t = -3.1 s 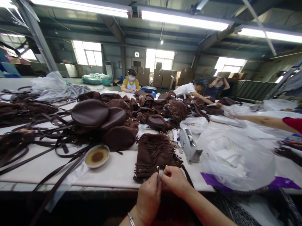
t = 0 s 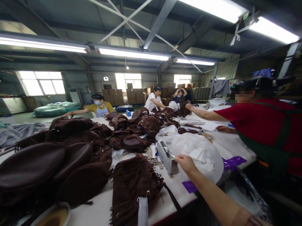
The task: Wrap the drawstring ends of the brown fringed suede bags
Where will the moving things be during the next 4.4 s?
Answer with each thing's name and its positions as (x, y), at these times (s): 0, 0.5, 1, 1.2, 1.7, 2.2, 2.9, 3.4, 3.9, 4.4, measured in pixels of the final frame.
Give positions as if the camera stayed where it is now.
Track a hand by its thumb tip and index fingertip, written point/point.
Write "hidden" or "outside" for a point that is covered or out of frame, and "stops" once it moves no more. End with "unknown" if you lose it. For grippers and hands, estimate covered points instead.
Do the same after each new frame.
brown fringed suede bag: (133, 187) (133, 187) (133, 187) (133, 187) (133, 187) (133, 187) (133, 187) (138, 179) (137, 171) (137, 166)
white drawstring wrapper: hidden (142, 222) (142, 221) (143, 214) (143, 222) (144, 224) (150, 220) (144, 177) (137, 155) (136, 151)
right hand: (174, 159)/(176, 163) (169, 184)/(171, 191) outside outside outside outside (154, 223)/outside (171, 202)/(167, 191) (143, 196)/(136, 189) outside/(133, 221)

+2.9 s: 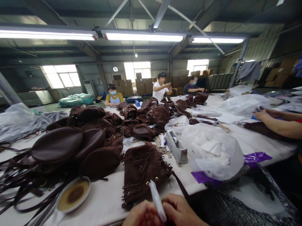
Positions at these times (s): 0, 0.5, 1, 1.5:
brown fringed suede bag: (144, 171) (147, 164) (145, 157) (146, 153)
white drawstring wrapper: (158, 201) (152, 163) (146, 143) (145, 139)
left hand: (146, 198)/(160, 209) (143, 182)/(147, 173) (142, 158)/(143, 159) (140, 154)/(143, 151)
right hand: (162, 203)/(161, 209) (179, 187)/(175, 178) (151, 179)/(145, 172) (143, 205)/(142, 198)

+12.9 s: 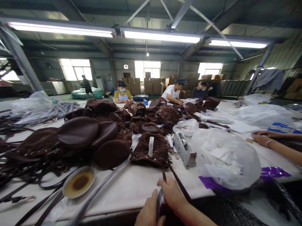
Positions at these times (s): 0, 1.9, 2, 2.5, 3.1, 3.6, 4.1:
long strap in clear plastic sleeve: (159, 198) hidden (156, 180) (157, 182) (152, 186) (151, 184) (150, 180)

